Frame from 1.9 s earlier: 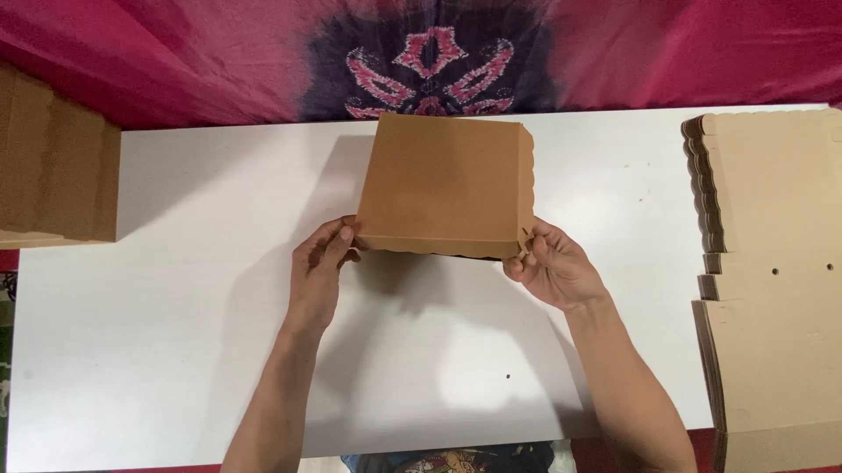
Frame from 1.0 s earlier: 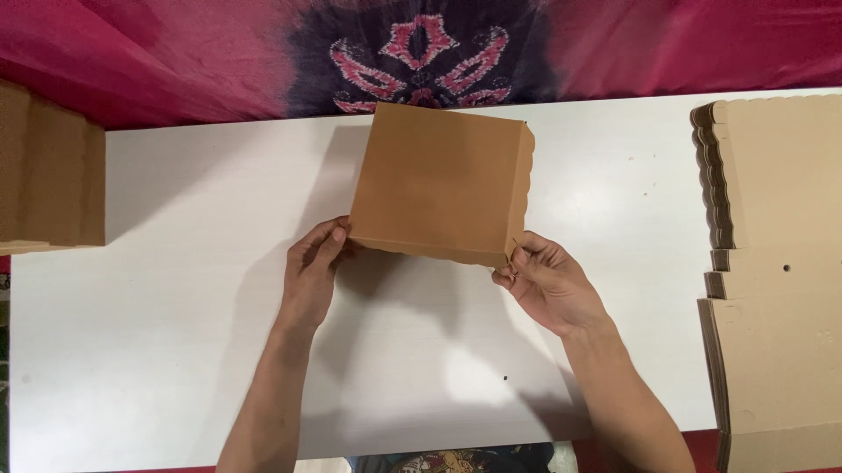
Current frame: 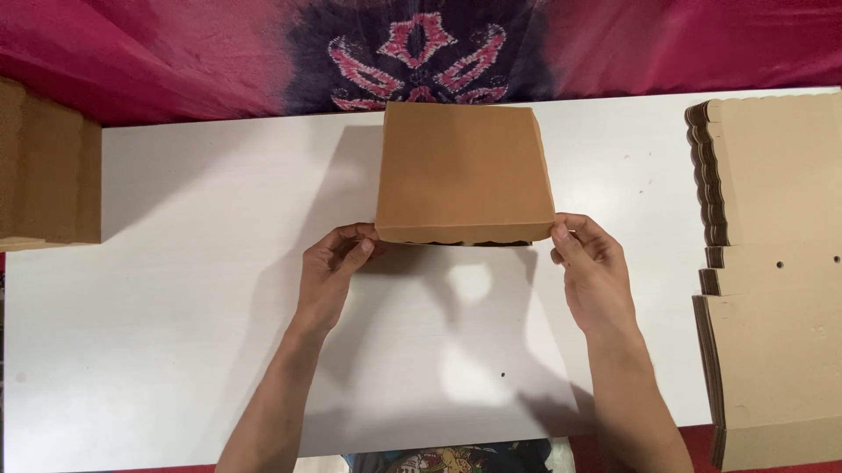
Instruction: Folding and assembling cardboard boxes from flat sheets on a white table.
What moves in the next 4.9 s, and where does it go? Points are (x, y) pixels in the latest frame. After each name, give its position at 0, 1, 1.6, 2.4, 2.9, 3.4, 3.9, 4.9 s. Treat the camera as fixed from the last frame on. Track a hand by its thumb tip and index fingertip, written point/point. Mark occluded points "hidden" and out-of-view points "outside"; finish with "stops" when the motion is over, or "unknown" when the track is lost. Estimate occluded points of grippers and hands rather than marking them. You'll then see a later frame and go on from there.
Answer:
folded brown cardboard box: (463, 172) (462, 173) (459, 174) (456, 174) (452, 162) (452, 170) (391, 196) outside
left hand: (377, 237)/(382, 229) (384, 243)/(385, 227) (392, 248)/(384, 228) (377, 223)/(372, 217) (409, 214)/(365, 161) (456, 211)/(431, 160) (387, 250)/(360, 198) outside
right hand: (557, 225)/(546, 218) (523, 227)/(535, 225) (528, 235)/(534, 229) (529, 228)/(531, 217) (536, 221)/(586, 164) (464, 212)/(476, 171) (399, 251)/(408, 203) outside

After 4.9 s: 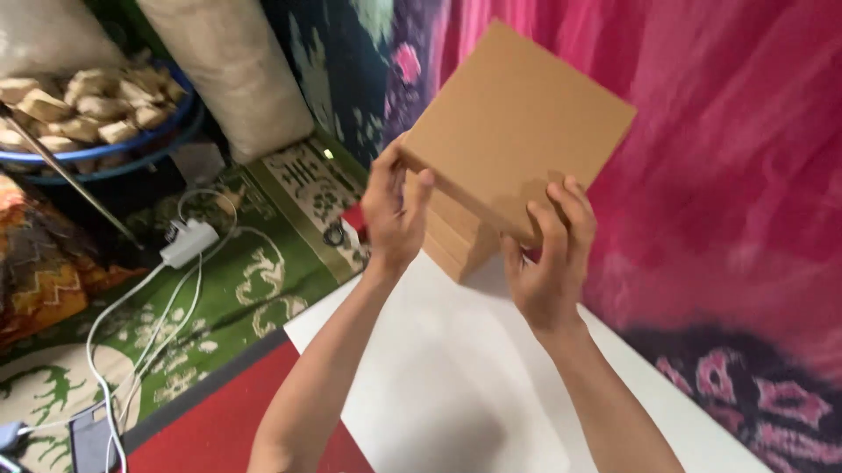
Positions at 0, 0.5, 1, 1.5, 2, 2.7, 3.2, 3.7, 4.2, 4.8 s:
folded brown cardboard box: (516, 134) (477, 142) (479, 142) (477, 146) (479, 141) (479, 141) hidden hidden hidden hidden
left hand: (430, 174)/(406, 138) (422, 154)/(387, 115) (414, 159)/(401, 126) (426, 166)/(413, 155) (428, 170)/(422, 170) (598, 312)/(590, 292) outside outside outside outside
right hand: (509, 219)/(533, 203) (457, 205)/(469, 155) (458, 213)/(470, 154) (482, 239)/(531, 170) (471, 235)/(533, 200) (585, 403)/(631, 352) outside outside outside outside

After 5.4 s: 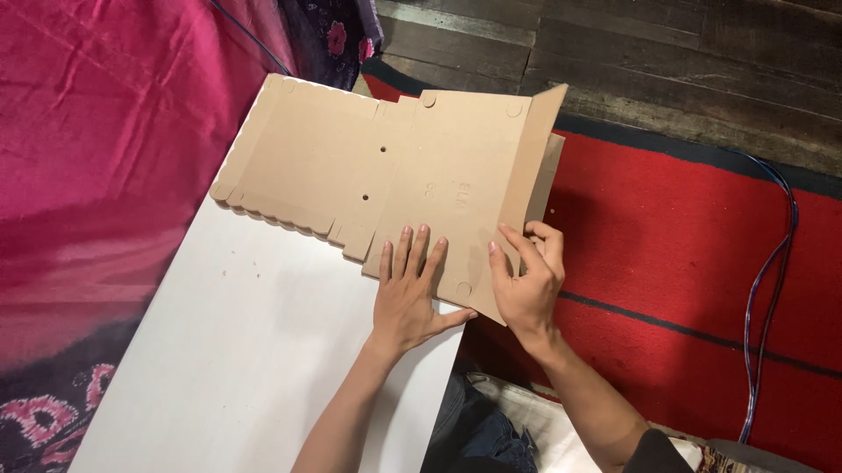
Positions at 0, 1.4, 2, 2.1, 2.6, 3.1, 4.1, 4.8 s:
flat die-cut cardboard sheet: (397, 184) (398, 199) (323, 293) (311, 300) (306, 298) (219, 406) outside outside
left hand: (481, 317)/(445, 240) (425, 308)/(424, 272) outside/(169, 457) outside/(137, 471) (356, 421)/(324, 364) outside outside outside
right hand: (495, 246)/(503, 230) (510, 245)/(511, 226) (494, 407)/(471, 391) (477, 348)/(468, 332) (337, 324)/(336, 272) outside/(251, 439) outside outside

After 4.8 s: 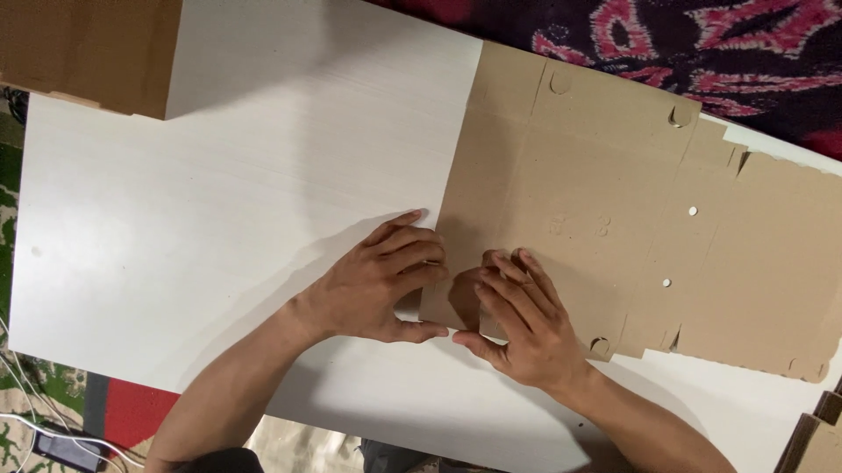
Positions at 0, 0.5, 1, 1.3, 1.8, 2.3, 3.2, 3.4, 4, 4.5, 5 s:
flat die-cut cardboard sheet: (638, 234) (646, 237) (648, 240) (649, 244) (652, 246) (645, 244) (661, 244) (664, 249) (668, 251) stops
left hand: (454, 330)/(444, 279) (463, 256)/(459, 230) (461, 268)/(452, 237) (454, 266)/(457, 230) (432, 262)/(454, 229) (427, 266)/(452, 229) (491, 169)/(434, 64) (484, 180)/(477, 138) (499, 170)/(449, 54) (504, 169)/(484, 89) (431, 98)/(412, 106)
right hand: (449, 339)/(479, 290) (479, 270)/(497, 250) (468, 277)/(479, 262) (468, 274)/(477, 263) (495, 238)/(524, 227) (485, 229)/(528, 161) (461, 260)/(476, 228) (459, 260)/(474, 231) (466, 260)/(479, 229) (466, 258)/(480, 228) (470, 265)/(484, 235)

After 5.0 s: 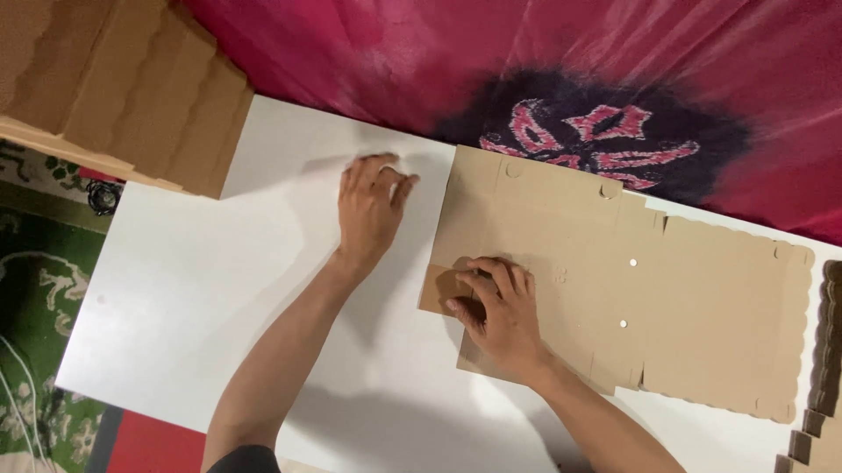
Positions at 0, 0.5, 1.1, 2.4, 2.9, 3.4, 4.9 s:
flat die-cut cardboard sheet: (604, 285) (594, 281) (593, 268) stops
left hand: (414, 178)/(400, 183) (440, 317)/(439, 281) (424, 298)/(440, 283) (418, 298)/(437, 281) (437, 297)/(441, 278) (430, 300)/(441, 282) (426, 302)/(433, 289)
right hand: (447, 301)/(458, 277) (435, 306)/(455, 274) (441, 305)/(451, 274) (460, 310)/(454, 281) (445, 305)/(453, 283) (452, 309)/(455, 289) (454, 312)/(462, 298)

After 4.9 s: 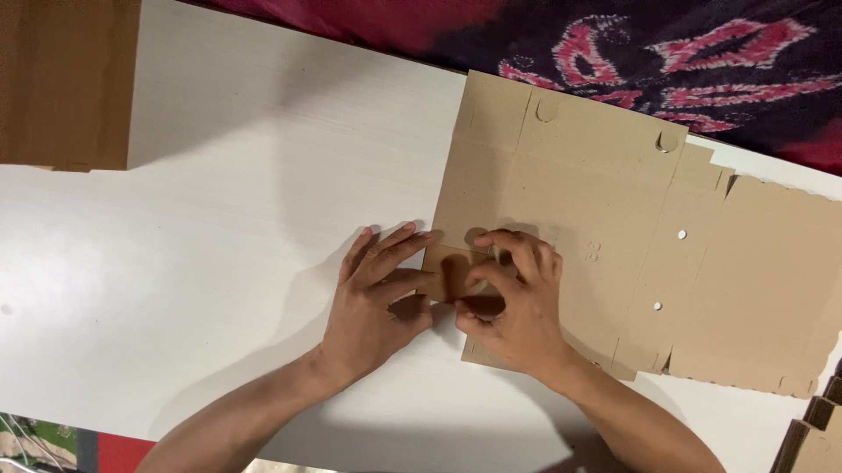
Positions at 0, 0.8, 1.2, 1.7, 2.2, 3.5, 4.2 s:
right hand: (461, 306)/(471, 291) (470, 308)/(475, 292) (446, 298)/(471, 289) (463, 304)/(467, 277) (466, 306)/(466, 278) (456, 300)/(473, 287) (470, 305)/(477, 293)

